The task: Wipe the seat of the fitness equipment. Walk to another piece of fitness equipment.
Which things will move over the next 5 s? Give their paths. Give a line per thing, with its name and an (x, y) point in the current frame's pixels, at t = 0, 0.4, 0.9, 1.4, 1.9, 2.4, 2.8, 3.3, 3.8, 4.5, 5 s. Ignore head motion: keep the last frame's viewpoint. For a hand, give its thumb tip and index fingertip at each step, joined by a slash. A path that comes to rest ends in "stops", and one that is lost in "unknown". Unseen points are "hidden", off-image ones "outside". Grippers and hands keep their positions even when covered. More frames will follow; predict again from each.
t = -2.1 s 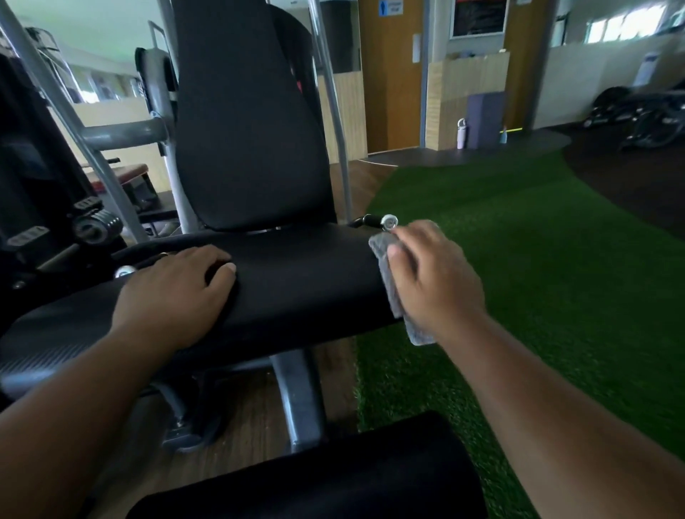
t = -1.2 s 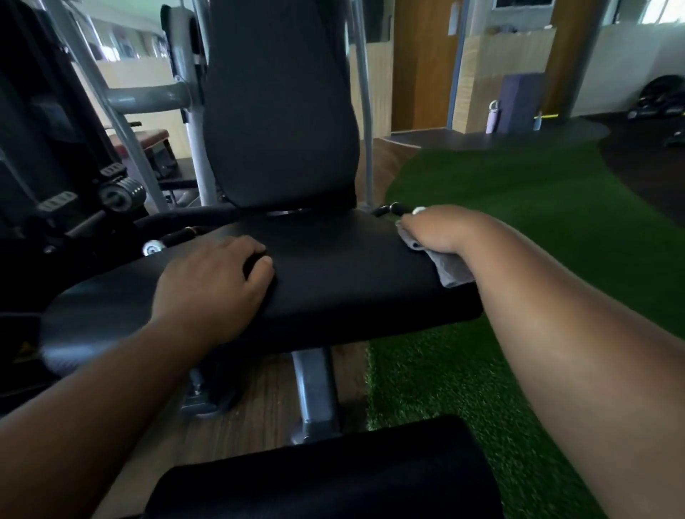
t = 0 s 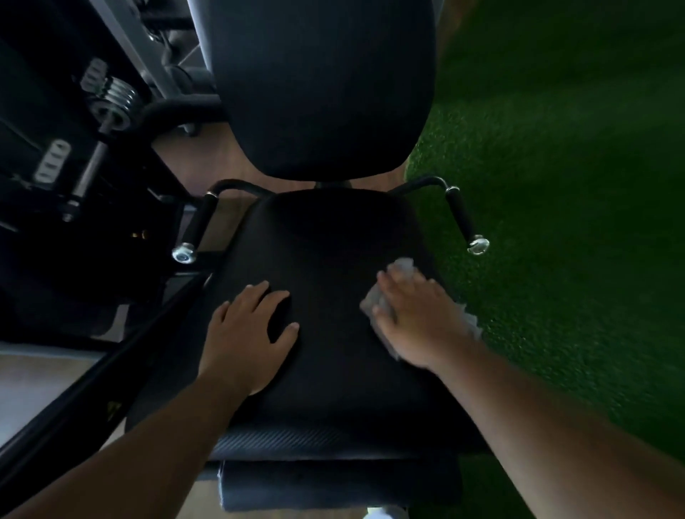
grey cleaning cloth: (409, 310) (392, 284) (382, 266) (316, 268) (276, 436) hidden hidden hidden hidden hidden hidden
left hand: (293, 322)/(282, 289) (293, 324)/(282, 291) (294, 321)/(281, 286) (267, 316)/(255, 290) (166, 506)/(169, 455) unknown
right hand: (381, 293)/(388, 260) (366, 277)/(359, 249) (356, 270)/(345, 245) (275, 289)/(266, 266) (237, 502)/(211, 465) unknown

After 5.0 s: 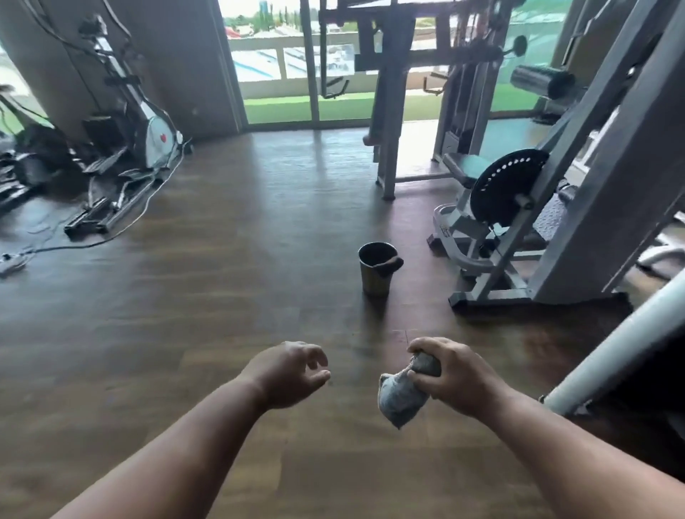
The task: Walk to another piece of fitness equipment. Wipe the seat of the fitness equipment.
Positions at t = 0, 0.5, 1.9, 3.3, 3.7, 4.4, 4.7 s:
grey cleaning cloth: (405, 391) (385, 237) (324, 124) (438, 130) (450, 136) (466, 168) (473, 171)
left hand: (330, 366)/(327, 364) (344, 219)/(343, 222) (306, 118)/(306, 120) (437, 122)/(438, 125) (449, 132)/(450, 135) (458, 157)/(461, 160) (464, 163)/(470, 163)
right hand: (410, 372)/(406, 349) (386, 224)/(384, 219) (324, 120)/(325, 120) (441, 127)/(446, 129) (452, 134)/(459, 135) (464, 166)/(478, 165) (468, 168)/(481, 171)

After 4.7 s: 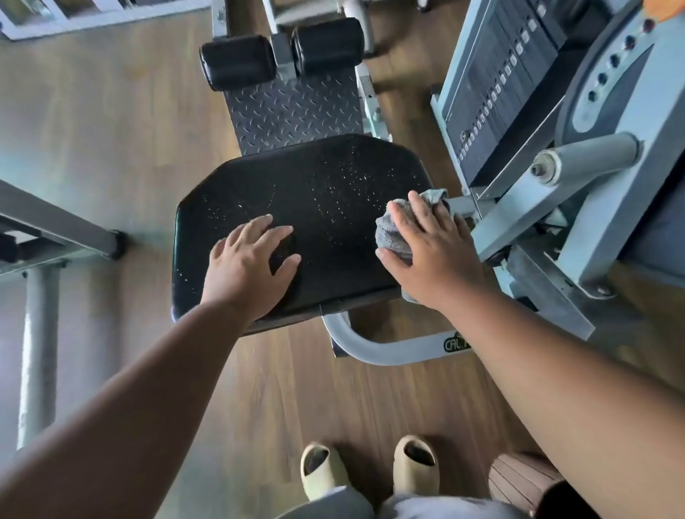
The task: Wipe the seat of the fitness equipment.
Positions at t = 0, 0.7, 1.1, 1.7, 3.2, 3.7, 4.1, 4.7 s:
grey cleaning cloth: (405, 233) (402, 240) (381, 265) (386, 272) (371, 253) (327, 285) (236, 301) (191, 301)
left hand: (294, 256)/(287, 230) (300, 256)/(293, 226) (298, 254)/(294, 228) (300, 263)/(294, 227) (297, 254)/(294, 230) (208, 326)/(214, 289) (174, 317)/(198, 288) (154, 312)/(174, 272)
right hand: (384, 248)/(393, 204) (388, 247)/(388, 206) (376, 298)/(380, 247) (390, 279)/(388, 246) (360, 254)/(354, 223) (311, 339)/(305, 265) (244, 350)/(251, 284) (188, 355)/(182, 288)

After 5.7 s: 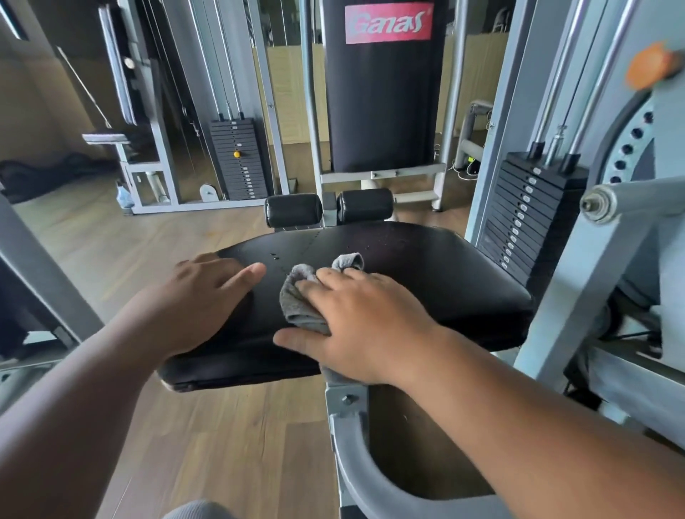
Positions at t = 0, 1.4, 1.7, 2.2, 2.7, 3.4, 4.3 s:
grey cleaning cloth: (312, 294) (430, 239) (412, 248) (386, 246) (387, 240) (360, 226) (340, 236)
left hand: (259, 265)/(248, 292) (285, 265)/(267, 252) (284, 264)/(265, 252) (283, 264)/(265, 253) (283, 266)/(266, 254) (283, 265)/(264, 253) (276, 262)/(267, 255)
right hand: (284, 326)/(310, 290) (410, 241)/(408, 229) (407, 257)/(393, 246) (388, 252)/(373, 240) (385, 247)/(370, 240) (345, 228)/(341, 221) (336, 232)/(320, 219)

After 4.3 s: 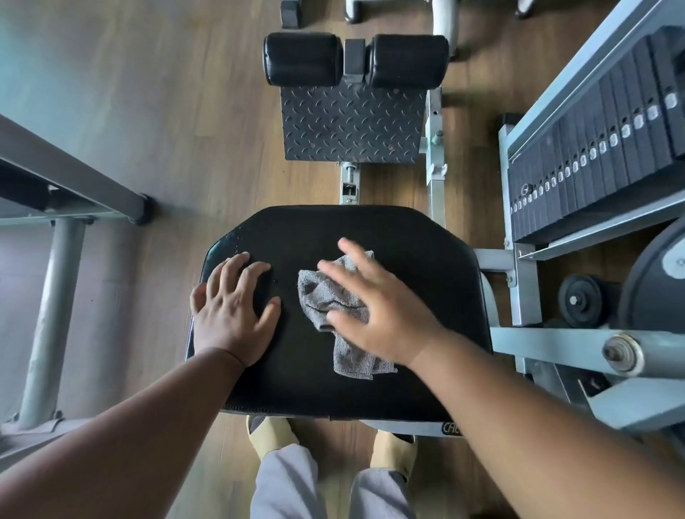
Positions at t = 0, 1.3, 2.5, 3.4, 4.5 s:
grey cleaning cloth: (340, 312) (293, 275) (245, 245) (258, 309) (351, 276)
left hand: (277, 299)/(268, 269) (314, 277)/(307, 239) (281, 233)/(261, 207) (282, 311)/(272, 271) (312, 276)/(305, 236)
right hand: (336, 312)/(323, 269) (357, 232)/(358, 201) (360, 232)/(361, 206) (401, 269)/(400, 233) (377, 270)/(376, 236)

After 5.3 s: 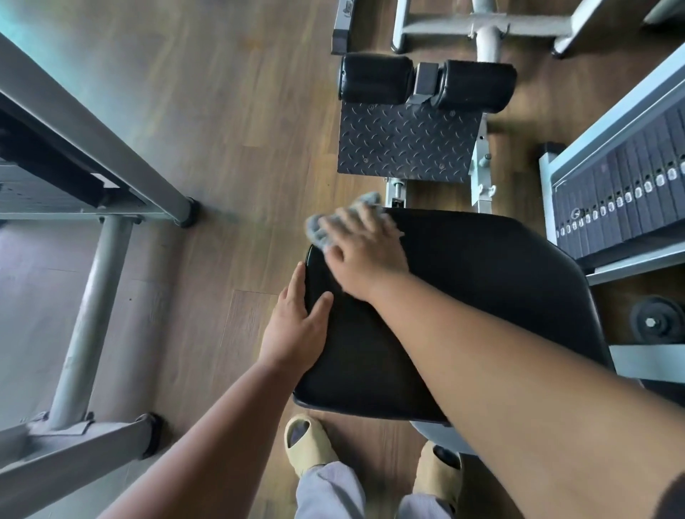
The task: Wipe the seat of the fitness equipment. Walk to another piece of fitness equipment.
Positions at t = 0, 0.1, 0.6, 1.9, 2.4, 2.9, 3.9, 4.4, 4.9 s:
grey cleaning cloth: (345, 225) (352, 232) (375, 233) (343, 298) (484, 358) outside hidden hidden hidden
left hand: (326, 290)/(300, 258) (321, 287)/(299, 259) (325, 283)/(303, 260) (297, 281)/(313, 279) (307, 365)/(303, 344) outside unknown
right hand: (334, 248)/(326, 223) (354, 251)/(342, 225) (366, 262)/(365, 228) (316, 335)/(321, 293) (492, 390)/(481, 357) outside unknown

